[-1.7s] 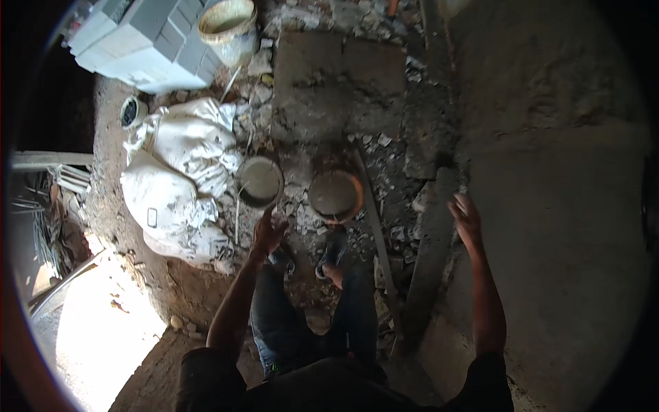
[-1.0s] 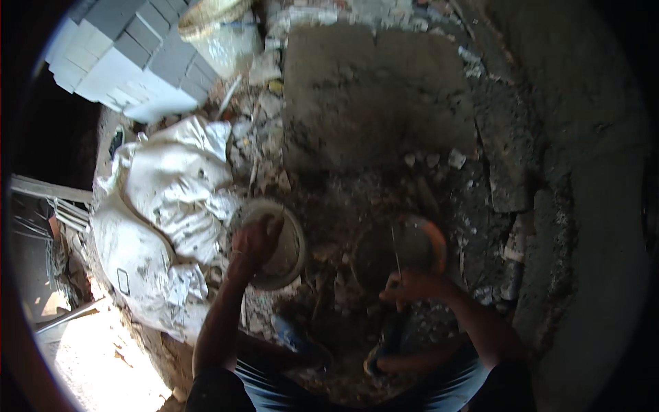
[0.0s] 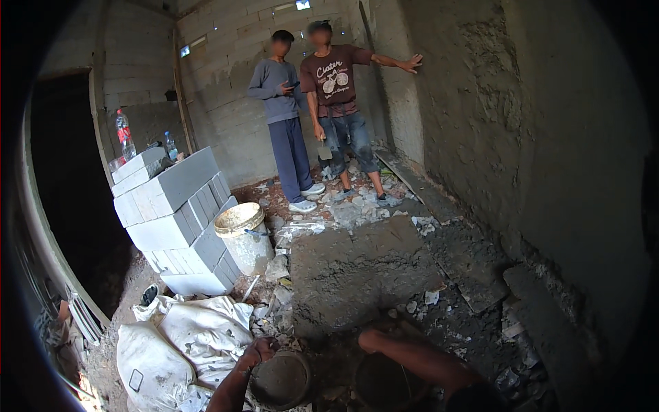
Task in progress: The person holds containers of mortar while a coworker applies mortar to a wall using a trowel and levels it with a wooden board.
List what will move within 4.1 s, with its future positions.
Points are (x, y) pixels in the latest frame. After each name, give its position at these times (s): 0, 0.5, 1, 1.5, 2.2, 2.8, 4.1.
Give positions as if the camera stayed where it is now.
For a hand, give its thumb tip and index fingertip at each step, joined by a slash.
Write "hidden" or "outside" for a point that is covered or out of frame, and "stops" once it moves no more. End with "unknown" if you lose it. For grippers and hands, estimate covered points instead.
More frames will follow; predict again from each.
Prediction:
gray bucket of mortar: (280, 380) (285, 374) stops
left hand: (283, 342)/(285, 338) (272, 334)/(270, 340) (276, 339)/(271, 347) (277, 348)/(262, 354) (281, 346)/(265, 353) (164, 324)/(224, 320) (302, 338)/(295, 326)
right hand: (380, 344)/(381, 342) (382, 341)/(380, 339) (385, 338)/(385, 335) (387, 339)/(387, 335) (391, 343)/(392, 338) (398, 340)/(399, 336) (405, 342)/(402, 337)

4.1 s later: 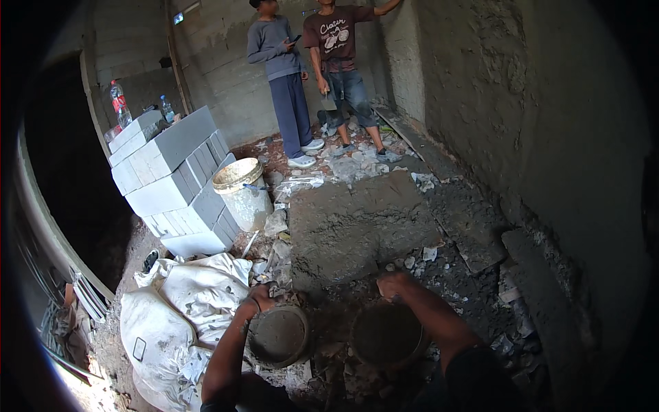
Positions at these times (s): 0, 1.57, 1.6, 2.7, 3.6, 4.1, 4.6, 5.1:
left hand: (286, 294)/(279, 283) (280, 303)/(269, 308) stops

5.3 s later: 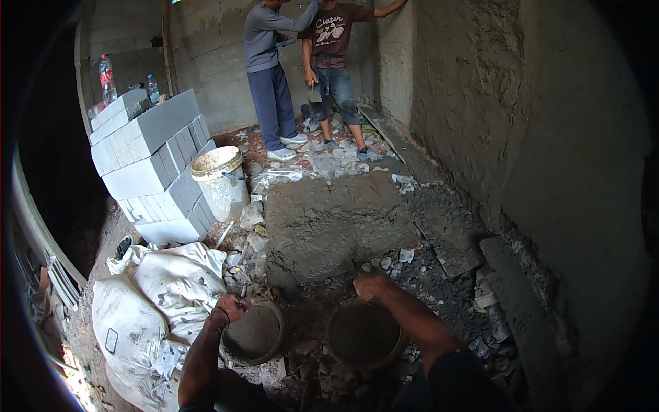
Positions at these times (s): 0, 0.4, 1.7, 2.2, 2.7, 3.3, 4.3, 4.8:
gray bucket of mortar: (253, 332) (254, 332) (252, 333) (252, 331) (253, 332) (254, 331) (230, 310) (260, 331)
left hand: (252, 300)/(240, 306) (253, 299)/(240, 305) (251, 301)/(239, 306) (251, 301)/(240, 305) (252, 300)/(241, 304) (252, 299)/(240, 305) (321, 205)/(305, 158) (260, 295)/(251, 282)
right hand: (357, 301)/(362, 287) (362, 294)/(363, 288) (360, 292)/(359, 287) (355, 300)/(360, 286) (358, 298)/(362, 288) (359, 294)/(361, 286) (365, 299)/(367, 291) (371, 291)/(366, 286)

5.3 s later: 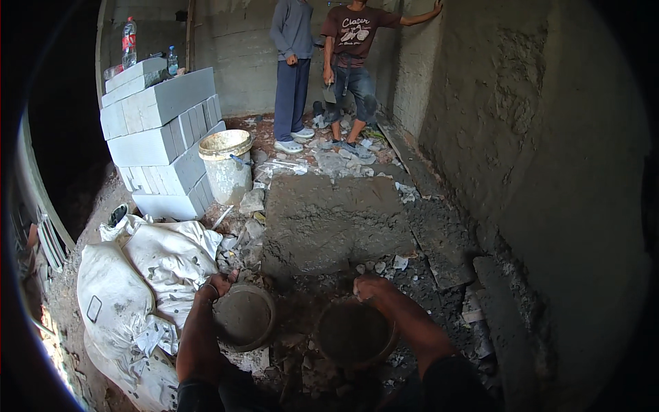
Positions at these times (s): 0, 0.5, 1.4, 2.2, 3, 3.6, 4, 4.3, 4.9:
orange bucket of mortar: (354, 332) (356, 332) (358, 331) (359, 333) (352, 332) (357, 333) (362, 329) stops
gray bucket of mortar: (244, 316) (246, 316) (248, 312) (245, 313) (240, 318) (246, 317) (252, 311) (255, 311) (258, 310)
left hand: (234, 269)/(228, 278) (239, 274)/(235, 278) (241, 274)/(237, 277) (242, 272)/(237, 278) (236, 277)/(234, 278) (240, 277)/(236, 278) (242, 273)/(236, 275) (246, 274)/(241, 279) (247, 271)/(241, 278)
right hand: (361, 295)/(356, 289) (363, 294)/(358, 287) (363, 294)/(360, 287) (360, 292)/(365, 291) (360, 294)/(356, 288) (363, 295)/(358, 288) (366, 293)/(363, 287) (368, 293)/(368, 290) (371, 290)/(370, 289)

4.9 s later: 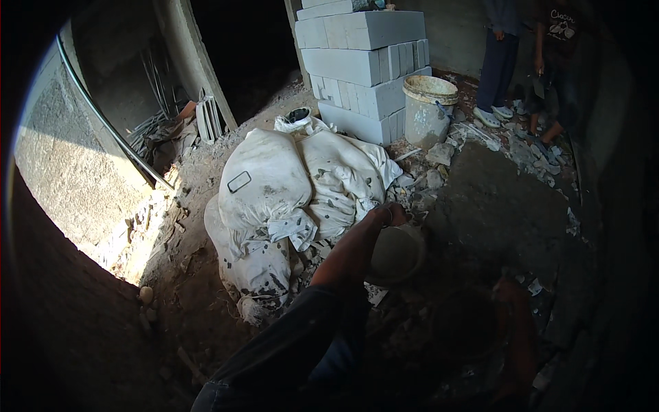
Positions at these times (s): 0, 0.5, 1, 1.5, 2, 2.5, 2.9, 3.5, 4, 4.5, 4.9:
gray bucket of mortar: (394, 253) (383, 255) (391, 257) (398, 254) (380, 252) stops
left hand: (409, 213)/(398, 217) (399, 217)/(396, 216) (392, 213)/(393, 212) (407, 216)/(401, 215) (392, 217)/(387, 214) (395, 215)/(390, 213) stops

